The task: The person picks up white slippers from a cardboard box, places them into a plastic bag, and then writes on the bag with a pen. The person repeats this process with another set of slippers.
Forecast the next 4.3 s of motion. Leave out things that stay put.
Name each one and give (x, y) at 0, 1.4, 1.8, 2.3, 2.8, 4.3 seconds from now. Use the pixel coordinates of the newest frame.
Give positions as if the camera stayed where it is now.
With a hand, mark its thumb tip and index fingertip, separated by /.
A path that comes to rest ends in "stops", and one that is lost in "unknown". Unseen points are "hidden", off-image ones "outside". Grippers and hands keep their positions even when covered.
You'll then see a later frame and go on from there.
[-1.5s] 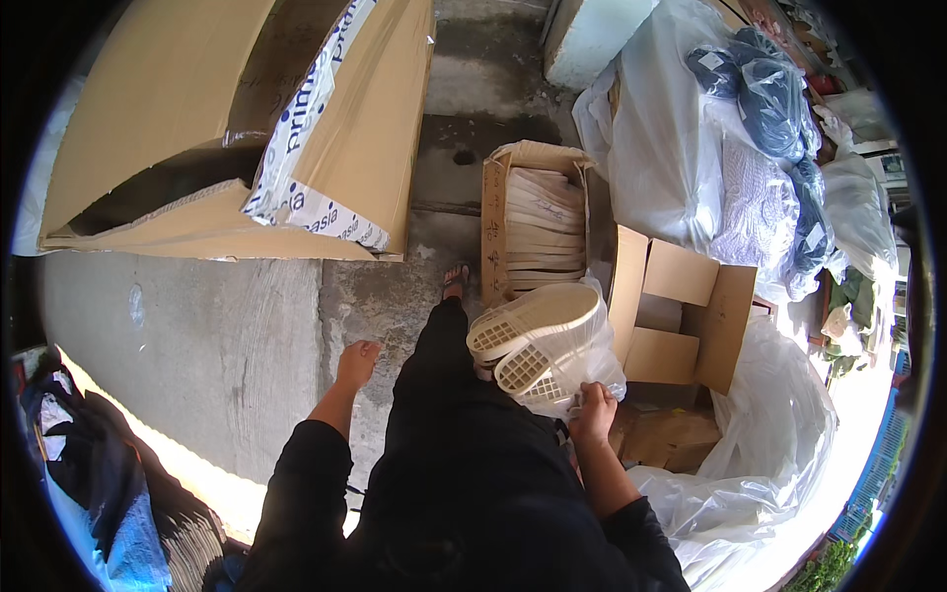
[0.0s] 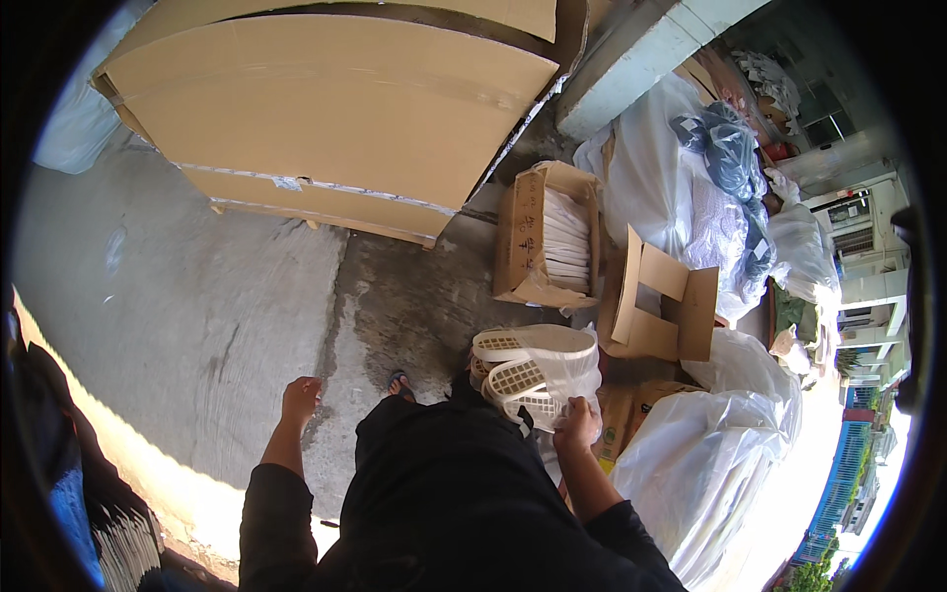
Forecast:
clear bag of white slipper soles: (536, 370) (517, 339) (535, 330) (589, 297) (606, 278) (660, 326)
left hand: (318, 383)/(319, 385) (332, 396)/(333, 402) (355, 372)/(351, 375) (414, 337)/(405, 339) (419, 299)/(409, 306) (637, 290)/(622, 289)
right hand: (574, 399)/(571, 398) (533, 377)/(536, 390) (550, 361)/(552, 375) (594, 302)/(593, 313) (630, 291)/(632, 300) (695, 342)/(700, 346)

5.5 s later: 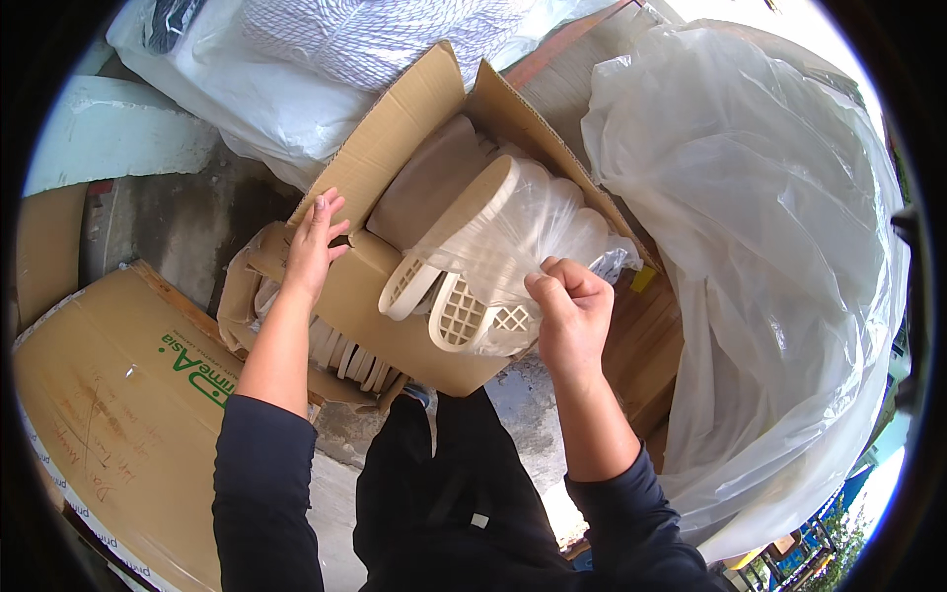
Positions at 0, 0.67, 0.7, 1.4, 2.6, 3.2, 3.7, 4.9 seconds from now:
clear bag of white slipper soles: (503, 255) (497, 220) (497, 223) (478, 213) (511, 197) (491, 199) (468, 206) (503, 271)
open brown cardboard box with flaps: (459, 222) (497, 253) (497, 253) (497, 253) (497, 253) (512, 255) (498, 230) (498, 230)
white sheet of paper: (422, 185) hidden hidden hidden (509, 249) (498, 277) (521, 300) hidden
left hand: (320, 197)/(333, 192) (502, 284)/(512, 267) (504, 292)/(513, 277) (425, 283)/(464, 276) (475, 296)/(464, 249) (440, 277)/(433, 264) (430, 209)/(397, 184) (464, 241)/(458, 226)
right hand: (525, 282)/(549, 310) (456, 309)/(452, 296) (459, 312)/(455, 298) (465, 318)/(468, 313) (509, 268)/(482, 258) (537, 351)/(562, 342) (534, 252)/(567, 256) (470, 172)/(489, 150)

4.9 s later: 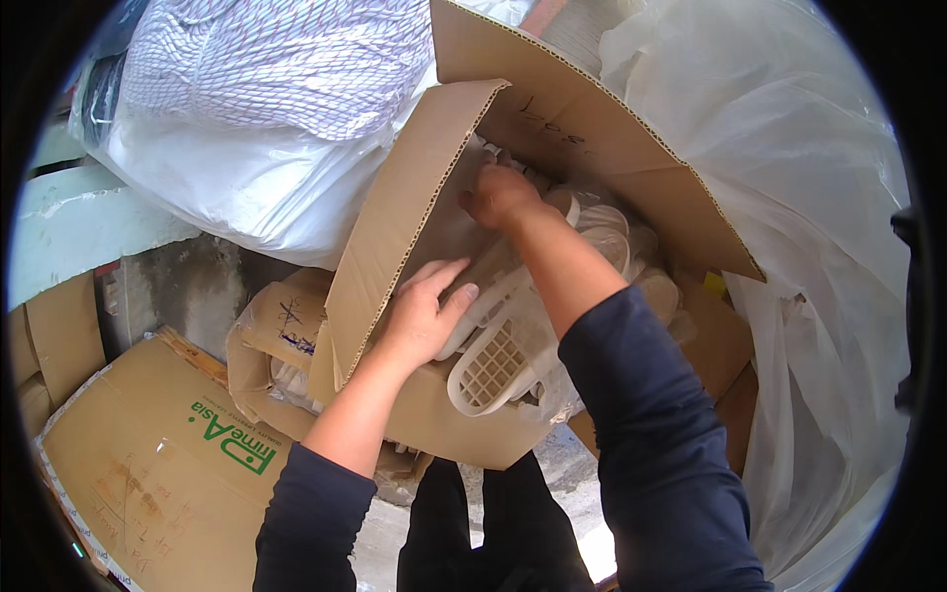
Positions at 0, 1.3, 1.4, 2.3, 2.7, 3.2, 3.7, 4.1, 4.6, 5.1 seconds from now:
left hand: (469, 294)/(462, 270) (474, 584)/(474, 574) outside/(483, 591) outside outside outside outside (211, 577)/(211, 574) (188, 559)/(192, 559) (165, 551)/(173, 549)
right hand: (468, 193)/(488, 158) (418, 465)/(407, 437) (415, 536)/(410, 519) outside outside outside/(291, 589) (232, 573)/(234, 570) (221, 555)/(221, 552) (155, 539)/(155, 536) (146, 530)/(147, 528)

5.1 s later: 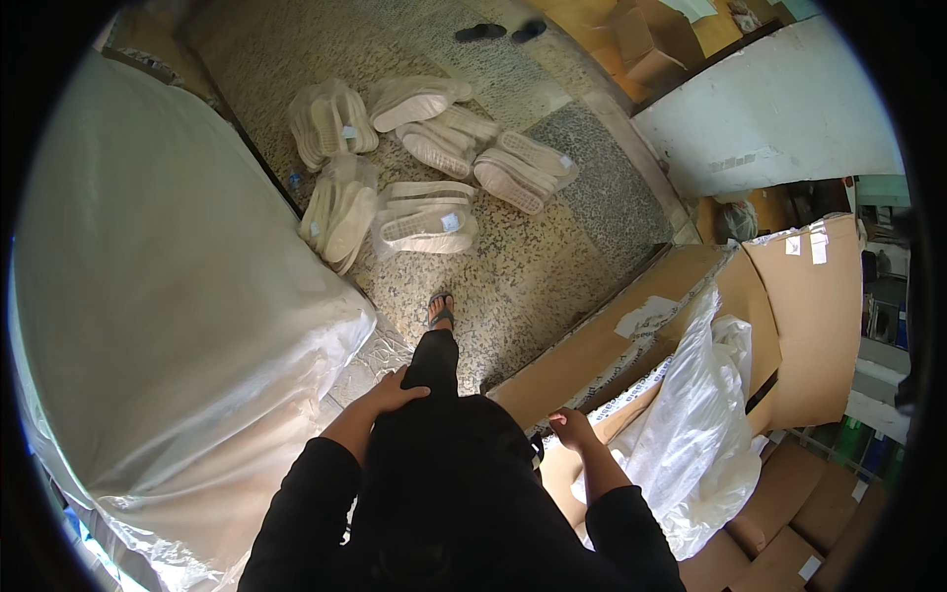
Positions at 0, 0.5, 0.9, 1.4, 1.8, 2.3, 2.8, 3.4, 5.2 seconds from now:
left hand: (429, 391)/(406, 367) (418, 257)/(407, 260) (599, 171)/(554, 150) (548, 81)/(531, 91) outside/(540, 3) outside outside outside (755, 46)/(752, 46)
right hand: (553, 421)/(552, 416) (618, 355)/(614, 354) (687, 271)/(684, 273) (694, 133)/(691, 138) (674, 58)/(673, 67) (649, 41)/(648, 48) outside outside (708, 41)/(706, 42)

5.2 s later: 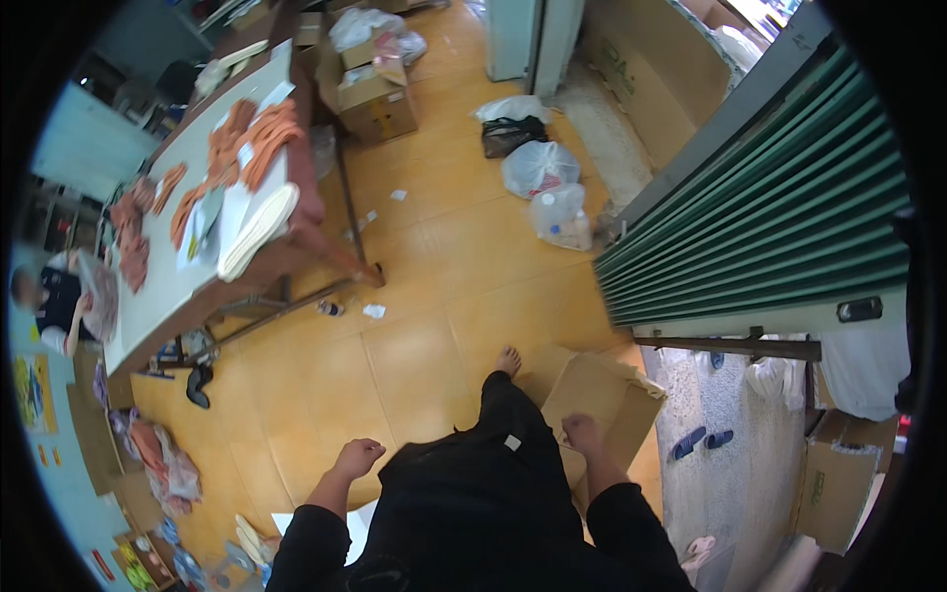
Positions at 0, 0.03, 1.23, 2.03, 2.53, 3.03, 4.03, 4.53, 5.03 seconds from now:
large clear plastic bag stuffed with bags: (321, 152) (321, 152) (321, 152) (321, 152) (323, 152) (321, 162) (324, 179) (329, 191) (328, 153)
left hand: (380, 449)/(375, 449) (385, 437)/(379, 436) (332, 147)/(323, 153) (322, 169)/(303, 172) (325, 171)/(322, 178) (331, 185)/(333, 190) (354, 196)/(355, 203) (327, 201)/(320, 204) (349, 162)/(346, 168)
right hand: (568, 431)/(567, 431) (571, 414)/(567, 417) (520, 111)/(517, 115) (471, 127)/(472, 132) (461, 135)/(462, 139) (461, 135)/(463, 140) (456, 137)/(459, 141) (447, 138)/(447, 141) (349, 158)/(349, 160)

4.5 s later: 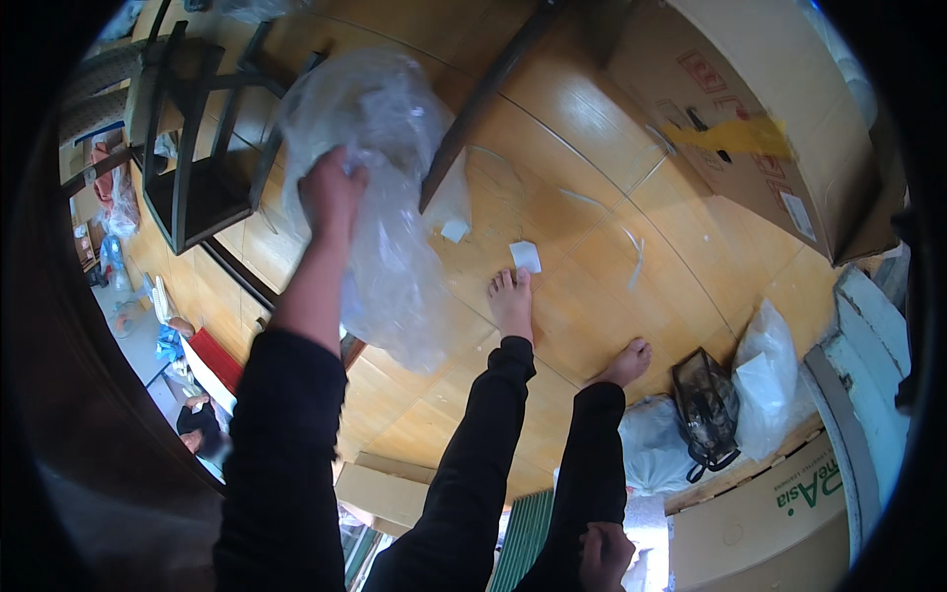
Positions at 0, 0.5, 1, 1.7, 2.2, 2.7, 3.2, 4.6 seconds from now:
large clear plastic bag stuffed with bags: (370, 178) (363, 242) (445, 395) (630, 322) (609, 291) (605, 285) (627, 291) (664, 234)
small clear plastic bag with blue label: hidden hidden hidden hidden hidden hidden (573, 344) (595, 358)
left hand: (365, 170)/(348, 153) (392, 387)/(371, 383) (297, 508)/(343, 443) (469, 327)/(491, 286) (597, 301)/(597, 279) (624, 271)/(596, 258) (563, 330)/(555, 317) (554, 408)/(554, 399)
right hand: (592, 532)/(591, 523) (463, 231)/(465, 216) (523, 339)/(533, 310) (664, 327)/(666, 322) (656, 337)/(679, 321) (635, 358)/(646, 324) (712, 283)/(718, 254) (686, 386)/(728, 338)

